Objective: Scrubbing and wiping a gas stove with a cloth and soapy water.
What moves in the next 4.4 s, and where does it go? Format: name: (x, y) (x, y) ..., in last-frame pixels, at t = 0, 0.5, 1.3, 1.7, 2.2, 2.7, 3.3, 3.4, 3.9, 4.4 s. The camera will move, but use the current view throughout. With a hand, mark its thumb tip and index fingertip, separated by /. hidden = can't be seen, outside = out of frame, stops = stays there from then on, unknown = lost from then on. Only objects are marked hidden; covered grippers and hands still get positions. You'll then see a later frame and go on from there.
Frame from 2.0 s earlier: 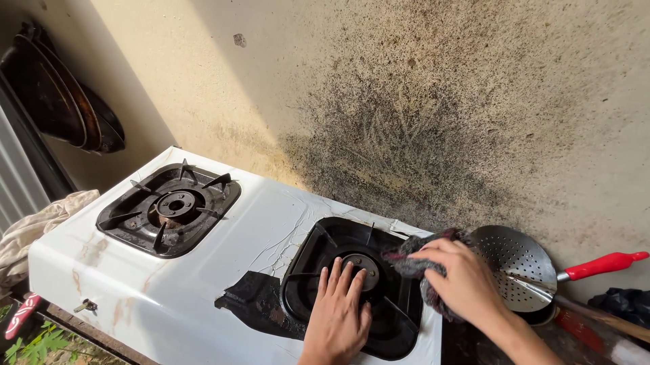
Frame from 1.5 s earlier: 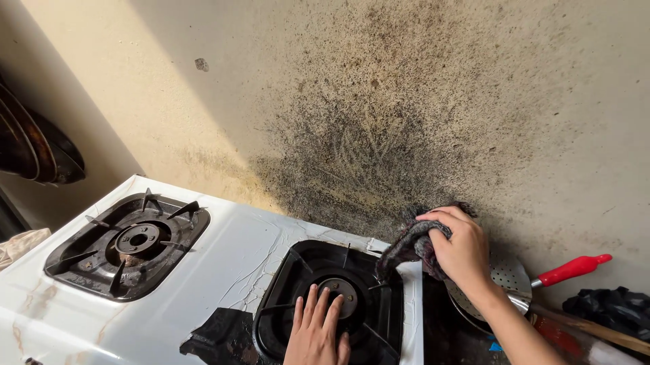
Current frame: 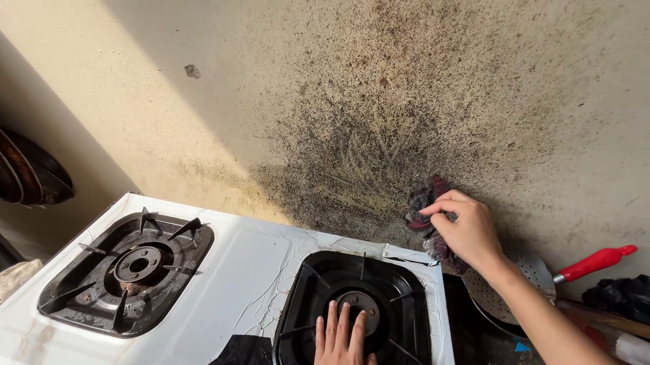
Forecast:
dark grey and maroon cloth: (431, 218) (414, 244) (336, 237) (323, 238) (336, 270) (336, 218) (337, 227) (308, 226) (408, 246) (425, 255)
left hand: (367, 351)/(360, 312) (370, 350)/(359, 312) (374, 352)/(361, 313) (375, 354)/(364, 312) (377, 357)/(363, 311) (377, 352)/(365, 313) (365, 321)/(359, 315) (364, 322)/(360, 317) (369, 352)/(358, 318) (364, 350)/(351, 311)
right hand: (435, 215)/(424, 207) (409, 242)/(398, 228) (337, 252)/(341, 249) (335, 272)/(310, 248) (339, 272)/(326, 259) (335, 201)/(327, 187) (343, 217)/(329, 206) (324, 223)/(307, 209) (412, 237)/(388, 234) (429, 246)/(416, 233)

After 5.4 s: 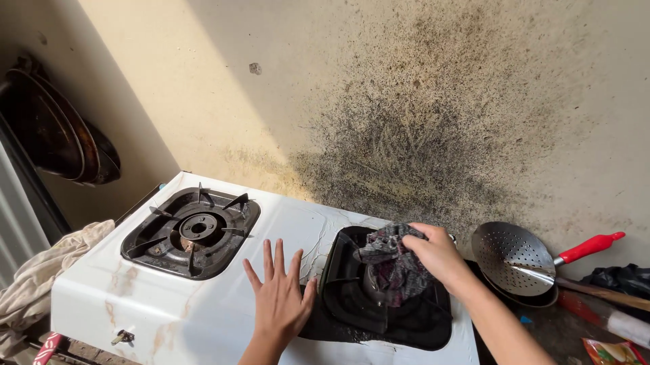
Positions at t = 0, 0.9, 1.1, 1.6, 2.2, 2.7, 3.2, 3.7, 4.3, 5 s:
dark grey and maroon cloth: (396, 262) (388, 252) (390, 240) (377, 324) (357, 308) (361, 295) (382, 320) (385, 303) (417, 326) outside
right hand: (403, 243)/(396, 242) (391, 226)/(403, 231) (403, 231)/(403, 221) (360, 312)/(365, 292) (353, 307)/(354, 294) (351, 306)/(344, 288) (369, 293)/(360, 287) (383, 281)/(372, 278) (396, 325)/(399, 304) outside/(388, 348)

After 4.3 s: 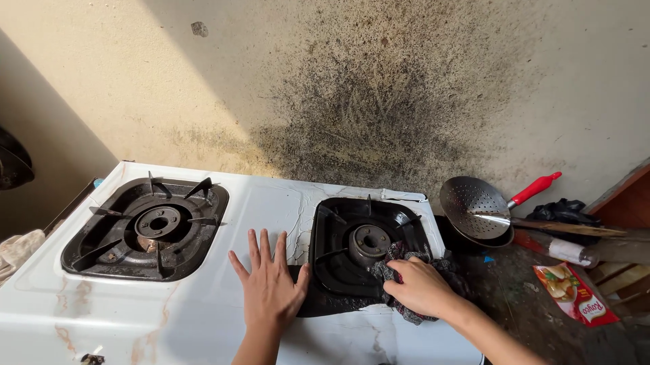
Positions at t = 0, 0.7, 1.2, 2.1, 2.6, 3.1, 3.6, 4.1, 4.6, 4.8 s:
dark grey and maroon cloth: (411, 282) (414, 327) (415, 329) (432, 332) (420, 319) (411, 236) (415, 230) (425, 221) (430, 216) (421, 206)
left hand: (306, 266)/(279, 230) (301, 265)/(276, 229) (300, 263)/(275, 230) (297, 263)/(274, 230) (342, 272)/(328, 235) (451, 282)/(432, 240) (460, 275)/(444, 231) (462, 262)/(445, 224) (454, 257)/(441, 222) (450, 260)/(438, 224)
right hand: (392, 284)/(391, 265) (383, 346)/(385, 307) (384, 348)/(391, 309) (418, 348)/(427, 309) (418, 328)/(438, 296) (405, 244)/(410, 228) (420, 222)/(414, 213) (425, 222)/(416, 223) (430, 216)/(421, 218) (420, 195)/(417, 199)

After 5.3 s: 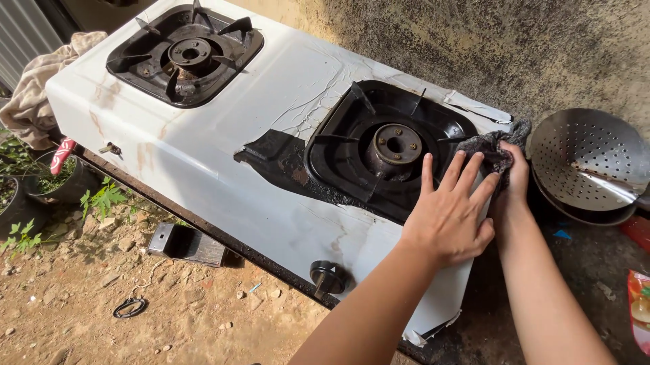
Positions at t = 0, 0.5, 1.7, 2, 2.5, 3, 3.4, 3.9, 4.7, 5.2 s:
dark grey and maroon cloth: (495, 150) (494, 148) (488, 149) (485, 156) (498, 185) (487, 163) (484, 145) (471, 287) (360, 252) (205, 231)
left hand: (488, 224)/(492, 171) (488, 225)/(490, 174) (488, 226)/(489, 174) (487, 226)/(490, 174) (490, 233)/(492, 176) (492, 231)/(490, 176) (492, 227)/(490, 171) (507, 229)/(499, 173) (216, 157)/(184, 118) (208, 156)/(196, 114)
right hand: (505, 142)/(493, 145) (508, 135)/(495, 139) (494, 138)/(498, 134) (489, 154)/(494, 146) (487, 187)/(481, 175) (486, 163)/(490, 153) (491, 128)/(483, 132) (472, 280)/(493, 256) (346, 296)/(349, 243) (209, 262)/(186, 237)

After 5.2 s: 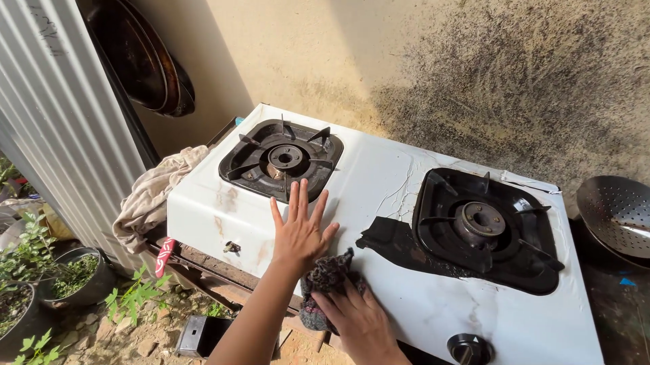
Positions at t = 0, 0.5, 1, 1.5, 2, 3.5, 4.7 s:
dark grey and maroon cloth: (329, 289) (356, 293) (352, 190) (355, 186) (372, 172) (379, 149) (403, 156)
left hand: (334, 223)/(320, 190) (316, 196)/(302, 156) (308, 200)/(298, 162) (314, 198)/(296, 167) (319, 195)/(302, 153) (370, 180)/(349, 150) (363, 180)/(346, 155)
right hand: (335, 318)/(316, 296) (340, 324)/(337, 292) (334, 202)/(347, 178) (342, 202)/(354, 178) (354, 190)/(363, 166) (369, 167)/(365, 137) (400, 174)/(398, 145)

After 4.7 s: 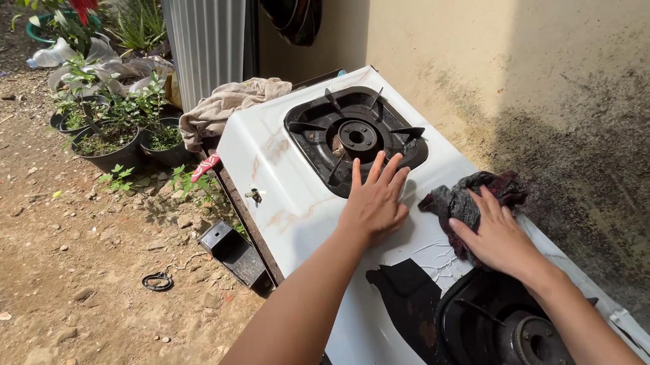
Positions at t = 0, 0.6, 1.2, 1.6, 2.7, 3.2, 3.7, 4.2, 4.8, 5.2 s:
dark grey and maroon cloth: (470, 206) (459, 186) (466, 214) (475, 208) (457, 186) (459, 187) (466, 187) (468, 185) (447, 179) (431, 201)
left hand: (402, 204)/(402, 168) (408, 204)/(403, 170) (408, 206)/(403, 171) (408, 208)/(402, 172) (410, 214)/(403, 173) (411, 212)/(403, 172) (413, 208)/(409, 163) (416, 212)/(408, 168) (426, 210)/(408, 167) (426, 210)/(411, 162)
right hand: (452, 222)/(473, 190) (435, 192)/(461, 168) (460, 245)/(462, 194) (452, 230)/(478, 191) (431, 195)/(464, 172) (437, 190)/(463, 152) (445, 190)/(472, 167) (449, 188)/(467, 157) (430, 185)/(454, 153) (413, 224)/(420, 180)

